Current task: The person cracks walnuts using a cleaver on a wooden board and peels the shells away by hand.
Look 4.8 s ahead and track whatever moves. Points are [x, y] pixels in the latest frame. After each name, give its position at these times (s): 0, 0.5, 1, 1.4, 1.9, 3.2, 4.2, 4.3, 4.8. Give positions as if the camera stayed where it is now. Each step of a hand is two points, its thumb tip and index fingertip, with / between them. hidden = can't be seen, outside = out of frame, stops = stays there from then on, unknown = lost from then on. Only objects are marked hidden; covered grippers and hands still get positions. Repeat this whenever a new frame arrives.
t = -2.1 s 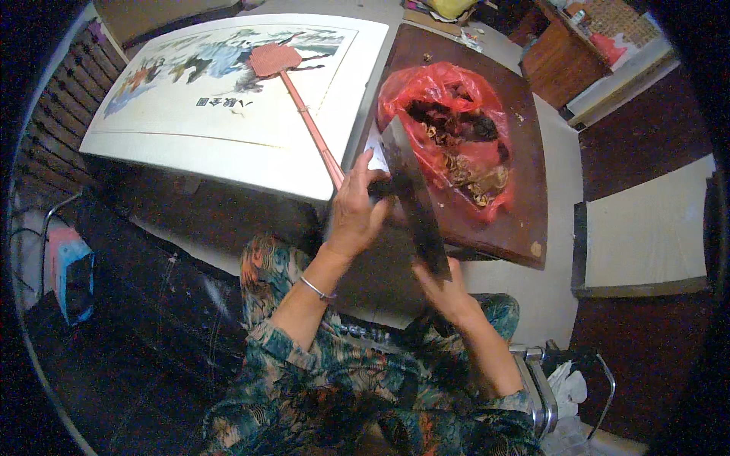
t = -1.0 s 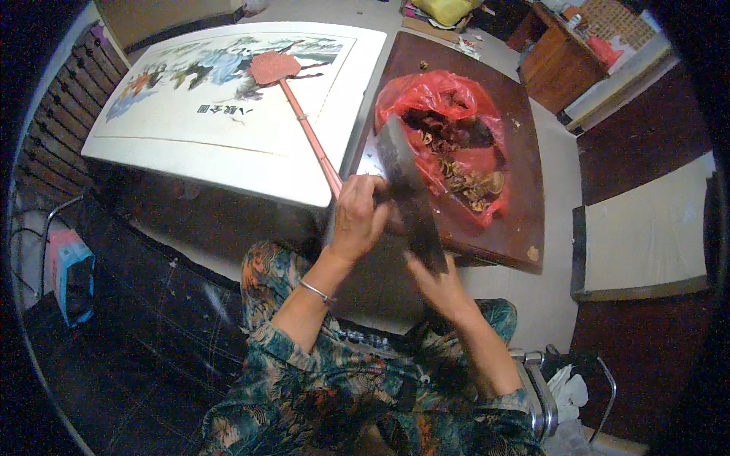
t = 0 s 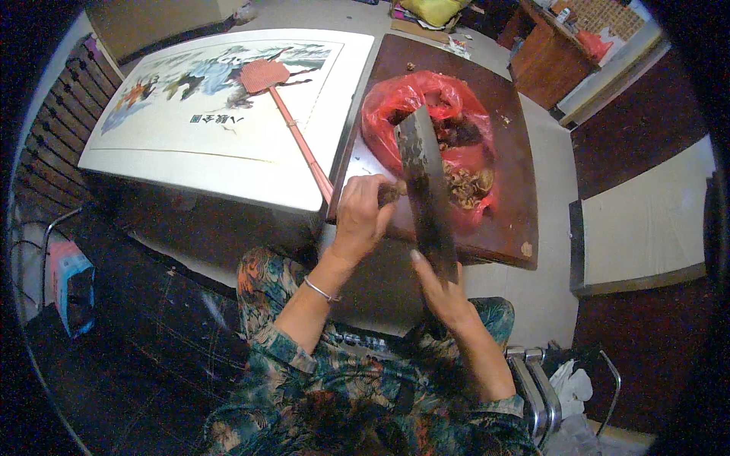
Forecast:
steel cleaver with black handle: [429, 199] [441, 178] [408, 203] [430, 191] [435, 205] [429, 198] [426, 200] [441, 186] [451, 181]
left hand: [390, 204]/[385, 186] [393, 207]/[382, 194] [392, 208]/[379, 192] [388, 206]/[383, 185] [397, 209]/[397, 188] [402, 207]/[393, 187] [405, 209]/[389, 193] [404, 207]/[388, 189] [394, 208]/[387, 186]
right hand: [414, 258]/[416, 260] [415, 252]/[417, 241] [405, 260]/[407, 247] [419, 261]/[422, 238] [421, 259]/[422, 254] [417, 261]/[420, 242] [424, 258]/[424, 247] [430, 255]/[430, 244] [426, 259]/[427, 239]

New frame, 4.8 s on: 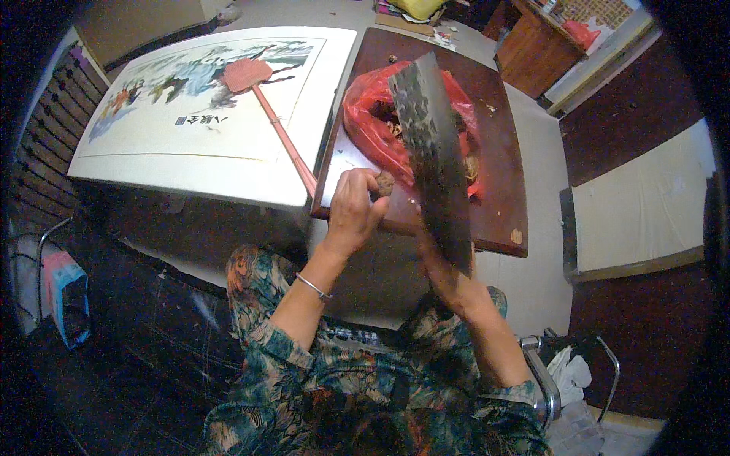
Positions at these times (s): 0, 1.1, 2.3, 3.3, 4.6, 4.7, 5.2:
steel cleaver with black handle: [438, 169] [437, 204] [434, 186] [405, 191] [519, 214] [516, 210] [508, 190]
brown walnut: [382, 182] [372, 183] [382, 185] [375, 190] [404, 145] [400, 135] [377, 145]
left hand: [381, 199]/[374, 177] [381, 200]/[379, 173] [380, 200]/[364, 151] [379, 201]/[371, 187] [402, 155]/[402, 132] [401, 145]/[400, 123] [384, 148]/[382, 135]
right hand: [416, 249]/[415, 229] [420, 264]/[417, 250] [407, 254]/[412, 253] [402, 246]/[401, 236] [525, 260]/[536, 232] [521, 254]/[533, 226] [443, 230]/[440, 210]

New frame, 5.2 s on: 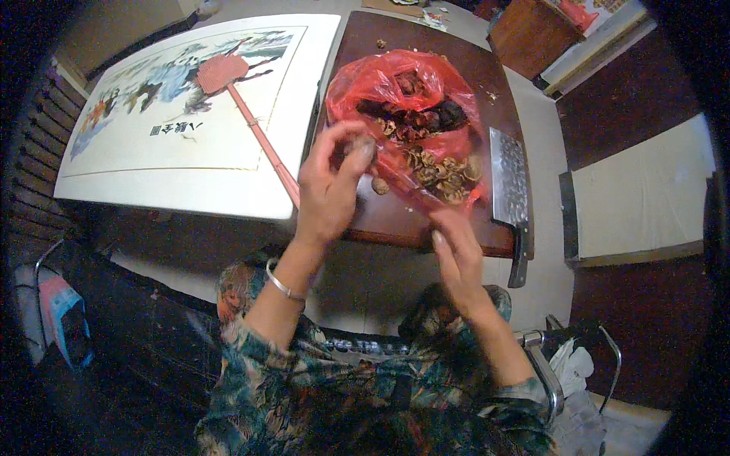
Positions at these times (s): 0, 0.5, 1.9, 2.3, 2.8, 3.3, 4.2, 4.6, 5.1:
red plastic bag of walnuts: [408, 125] [408, 125] [408, 125] [408, 125] [411, 125] [432, 151] [418, 147] stops
brown walnut: [362, 149] [381, 267] [405, 271] [396, 268] [425, 172] hidden hidden hidden hidden
walnut shell piece: [380, 186] [364, 175] hidden hidden hidden hidden hidden hidden hidden
left hand: [370, 154]/[367, 137] [373, 246]/[387, 251] [407, 250]/[424, 253] [393, 249]/[407, 250] [412, 158]/[425, 159] [419, 181]/[434, 153] [403, 199]/[427, 190] [410, 206]/[431, 196] [411, 202]/[426, 190]
right hand: [440, 239]/[436, 218] [373, 173]/[359, 164] [447, 219]/[452, 197] [423, 272]/[423, 251] [445, 234]/[443, 224] [462, 245]/[468, 228] [458, 199]/[456, 186] [452, 196]/[463, 184] [439, 132]/[450, 107]

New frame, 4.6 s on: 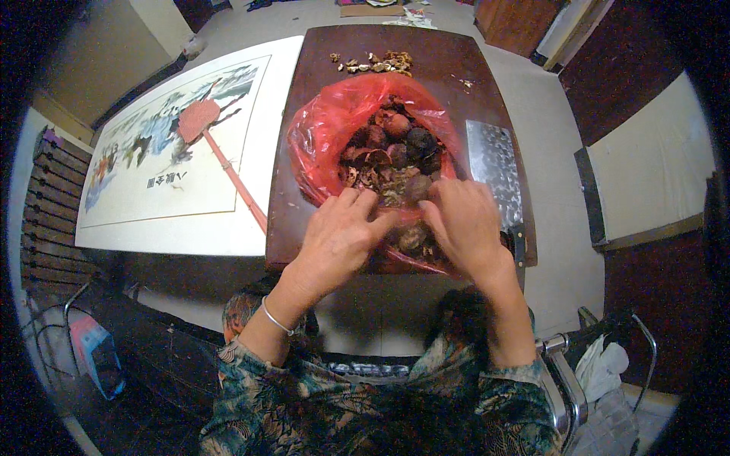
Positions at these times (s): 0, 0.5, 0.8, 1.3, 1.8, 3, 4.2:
red plastic bag of walnuts: [380, 165] [376, 165] [379, 165] [365, 160] [380, 157] stops
brown walnut: hidden hidden hidden [349, 194] [337, 171] [385, 207] [399, 223]
left hand: [376, 229]/[401, 214] [373, 226]/[390, 210] [373, 230]/[394, 213] [370, 196]/[371, 164] [339, 192]/[326, 143] [389, 225]/[384, 187] [394, 234]/[408, 200]
right hand: [427, 210]/[437, 195] [400, 142]/[407, 111] [452, 176]/[451, 157] [414, 202]/[414, 186] [429, 192]/[424, 180] [411, 215]/[408, 190] [415, 222]/[407, 200]

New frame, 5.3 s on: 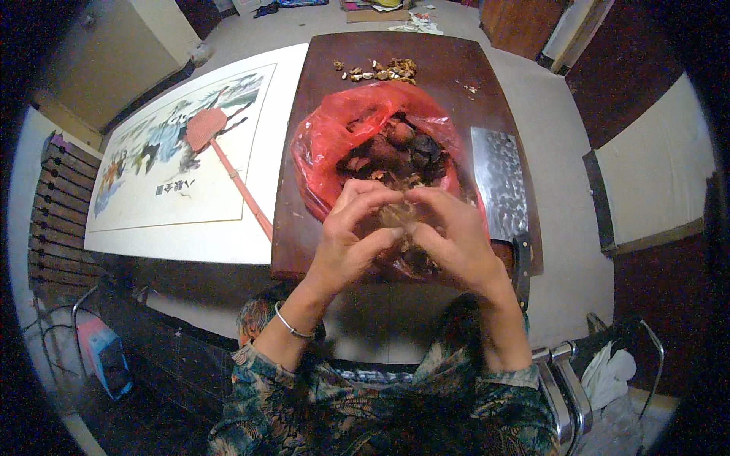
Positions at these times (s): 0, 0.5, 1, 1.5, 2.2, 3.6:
brown walnut: [396, 215] [396, 209] [391, 212] [400, 221] [388, 214] [382, 233]
left hand: [393, 234]/[396, 199] [389, 222]/[396, 195] [379, 212]/[389, 189] [384, 217]/[391, 200] [371, 207]/[393, 192] [370, 203]/[389, 193]
right hand: [417, 223]/[415, 196] [423, 208]/[417, 195] [433, 199]/[435, 182] [414, 209]/[413, 199] [387, 234]/[404, 222] [369, 240]/[385, 216]

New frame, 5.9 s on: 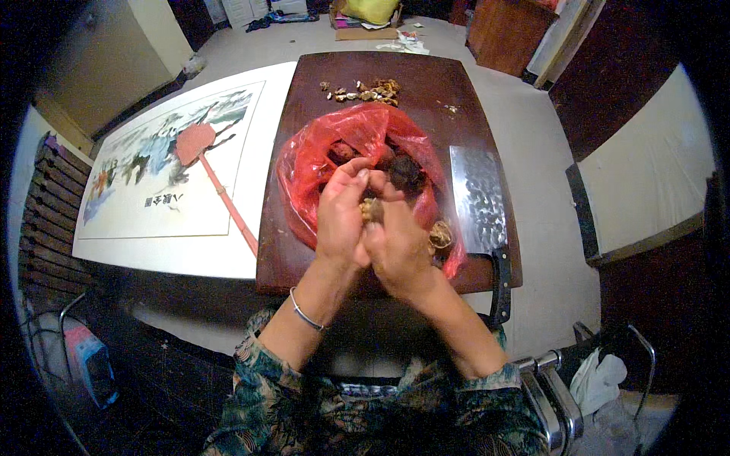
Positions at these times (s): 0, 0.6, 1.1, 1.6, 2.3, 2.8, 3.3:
brown walnut: [371, 210] [405, 191] [388, 206] [400, 213] [397, 223] [397, 221] [387, 212]
left hand: [365, 172]/[370, 161] [389, 187]/[388, 170] [393, 218]/[387, 179] [399, 220]/[395, 198] [400, 236]/[405, 206] [401, 237]/[403, 208] [383, 222]/[388, 186]
right hand: [373, 222]/[379, 189] [415, 211]/[412, 171] [406, 209]/[403, 192] [414, 207]/[412, 199] [411, 214]/[409, 206] [415, 204]/[403, 211] [391, 205]/[395, 199]

